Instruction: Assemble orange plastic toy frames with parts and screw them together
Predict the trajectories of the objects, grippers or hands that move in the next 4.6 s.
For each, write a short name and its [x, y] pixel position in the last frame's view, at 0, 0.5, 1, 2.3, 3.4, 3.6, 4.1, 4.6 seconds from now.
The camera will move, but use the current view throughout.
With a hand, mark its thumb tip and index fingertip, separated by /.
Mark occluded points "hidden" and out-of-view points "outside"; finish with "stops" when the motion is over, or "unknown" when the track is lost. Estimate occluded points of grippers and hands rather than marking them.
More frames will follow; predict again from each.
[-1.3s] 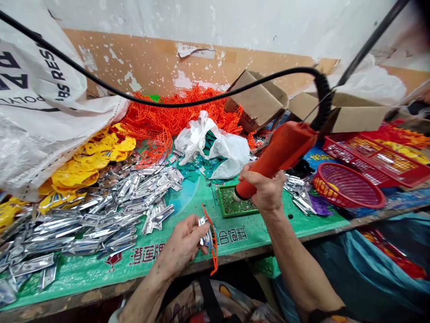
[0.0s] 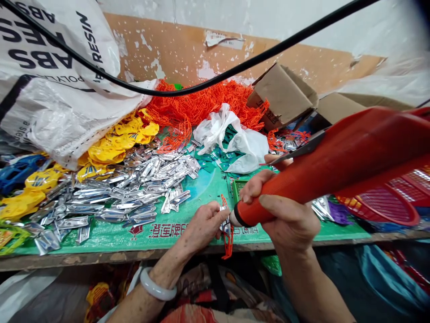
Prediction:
red electric screwdriver: [329, 166] [332, 163] [329, 171] [293, 122] [338, 97] stops
orange toy frame with teal piece: [227, 231] [227, 235] [227, 236] [227, 222] [212, 230] [222, 231] [221, 230] [214, 232]
silver plastic side piece: hidden hidden hidden hidden [308, 202] [293, 197] [305, 202] [238, 229]
silver plastic side piece: hidden hidden hidden hidden hidden [281, 197] [289, 207] [289, 207]
left hand: [229, 210]/[226, 223] [230, 212]/[224, 223] [230, 208]/[224, 221] [220, 229]/[219, 210] [204, 203]/[203, 213] [214, 208]/[210, 215] [211, 208]/[209, 214] [201, 209]/[203, 221]
right hand: [256, 196]/[269, 165] [242, 206]/[251, 196] [236, 207]/[246, 194] [273, 155]/[276, 148] [309, 203]/[308, 205] [295, 199]/[292, 202] [304, 199]/[305, 207] [238, 230]/[231, 208]

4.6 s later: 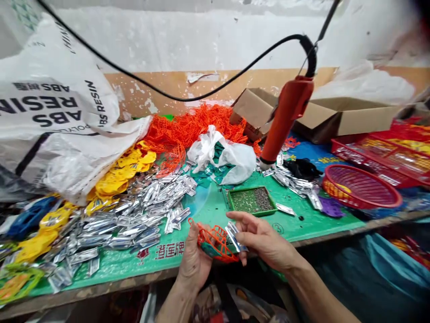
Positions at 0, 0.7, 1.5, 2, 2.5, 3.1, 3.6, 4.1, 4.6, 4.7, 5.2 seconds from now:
orange toy frame with teal piece: [214, 242] [206, 245] [199, 240] [190, 238] [185, 245] [165, 266] [160, 263] [159, 262] [161, 258] [162, 257] [169, 255]
silver plastic side piece: [235, 236] [223, 239] [218, 238] [224, 235] [222, 238] [241, 233] [243, 237] stops
silver plastic side piece: hidden hidden hidden hidden hidden hidden hidden hidden [185, 214] [184, 214] [182, 225]
left hand: [198, 222]/[203, 234] [192, 221]/[197, 221] [186, 219]/[190, 226] [178, 219]/[181, 225] [171, 228]/[176, 228] [140, 249]/[144, 256] [136, 246]/[145, 251] [133, 246]/[143, 251] [134, 242]/[147, 247] [133, 243]/[147, 246] [149, 230]/[161, 229]
right hand: [234, 237]/[227, 218] [218, 241]/[213, 226] [213, 242]/[213, 225] [220, 230]/[227, 226] [222, 238]/[231, 236] [239, 236]/[242, 234] [194, 217]/[195, 211] [186, 214]/[190, 205] [188, 221]/[185, 211] [189, 221]/[187, 215] [192, 223]/[192, 222]

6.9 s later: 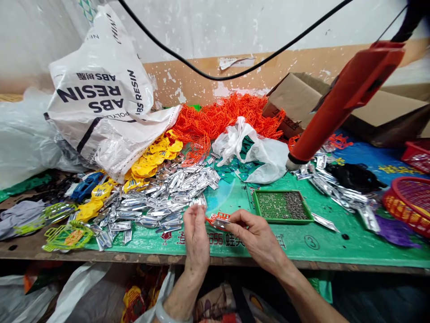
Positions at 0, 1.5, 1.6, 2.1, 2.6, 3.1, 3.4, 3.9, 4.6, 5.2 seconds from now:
red electric screwdriver: [341, 100] [341, 100] [341, 100] [341, 100] [341, 100] [341, 100] [341, 100] [341, 100] [330, 119] [322, 134]
orange toy frame with teal piece: hidden [235, 231] [234, 232] [234, 231] [235, 230] [236, 231] [236, 229] [234, 245] [230, 233] [227, 231]
silver plastic side piece: [220, 225] hidden hidden hidden hidden hidden hidden hidden [232, 224] [222, 221]
right hand: [224, 223]/[227, 230] [252, 251]/[246, 248] [251, 251]/[246, 249] [249, 249]/[242, 244] [251, 248]/[243, 244] [252, 248]/[244, 245] [249, 247]/[243, 246] [237, 258]/[247, 259] unknown

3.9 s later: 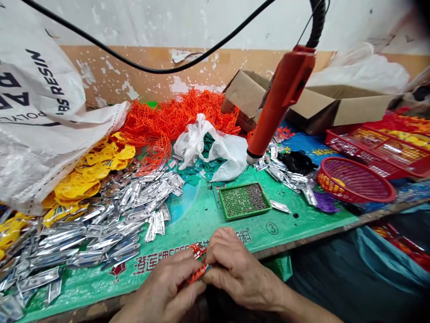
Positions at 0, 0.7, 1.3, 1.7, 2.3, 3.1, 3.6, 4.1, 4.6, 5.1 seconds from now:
red electric screwdriver: [279, 103] [271, 119] [265, 131] [268, 147] [269, 151] [300, 134] [266, 158] [261, 160] [274, 165] [295, 148]
orange toy frame with teal piece: [198, 263] [193, 249] [192, 245] [194, 244] [202, 240] [209, 232] [209, 235] [209, 236] [211, 240] [202, 237]
silver plastic side piece: hidden [195, 237] [186, 235] [188, 234] [201, 230] [207, 226] [209, 226] [209, 227] [212, 229] [201, 224]
left hand: [207, 281]/[212, 296] [197, 247]/[202, 244] [190, 234]/[193, 224] [192, 233]/[193, 223] [206, 235]/[203, 225] [213, 232]/[213, 222] [216, 230]/[220, 220] [217, 230]/[221, 223] [217, 236]/[221, 227] [208, 228]/[208, 221]

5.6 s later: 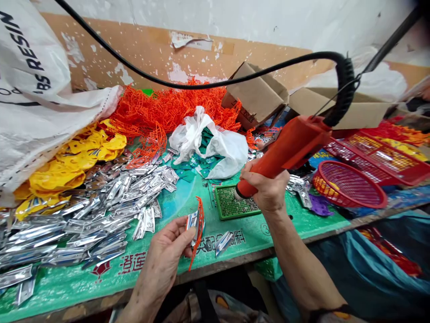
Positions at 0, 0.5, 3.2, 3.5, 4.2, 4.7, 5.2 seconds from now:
red electric screwdriver: [284, 154] [281, 156] hidden hidden [288, 148] [294, 139] [285, 126]
orange toy frame with teal piece: [198, 231] [201, 230] hidden [195, 240] [187, 233] [184, 240] [169, 253]
silver plastic side piece: [192, 223] [198, 222] hidden [195, 232] [173, 228] [175, 230] [161, 238]

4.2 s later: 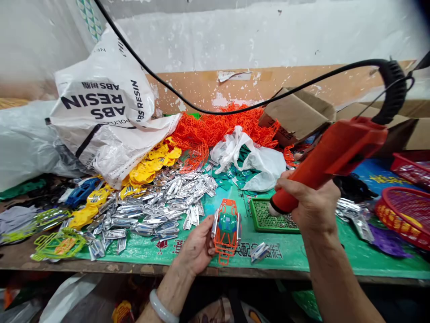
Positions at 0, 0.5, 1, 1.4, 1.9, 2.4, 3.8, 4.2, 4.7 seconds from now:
red electric screwdriver: [328, 163] [336, 157] [325, 146] [321, 128] stops
orange toy frame with teal piece: [226, 231] [223, 236] [214, 241] [198, 241] [167, 236] [193, 238] [212, 226] [214, 227] [216, 229]
silver plastic side piece: [216, 223] [217, 226] [208, 228] [200, 222] [173, 221] [199, 224] hidden hidden hidden
yellow plastic toy shell: hidden hidden hidden hidden hidden [194, 190] [244, 231] stops
left hand: [217, 215]/[217, 228] [219, 219]/[222, 219] [204, 222]/[216, 226] [189, 239]/[193, 227] [152, 223]/[155, 221] [186, 217]/[189, 212] [224, 247]/[242, 226] [232, 247]/[247, 225] [231, 255]/[249, 230]
right hand: [278, 179]/[291, 166] [288, 170]/[306, 163] [283, 175]/[344, 147] [196, 172]/[196, 166] [171, 170]/[171, 163] [204, 189]/[184, 186] [244, 258]/[240, 210] [245, 257]/[244, 211] [242, 258]/[241, 214]

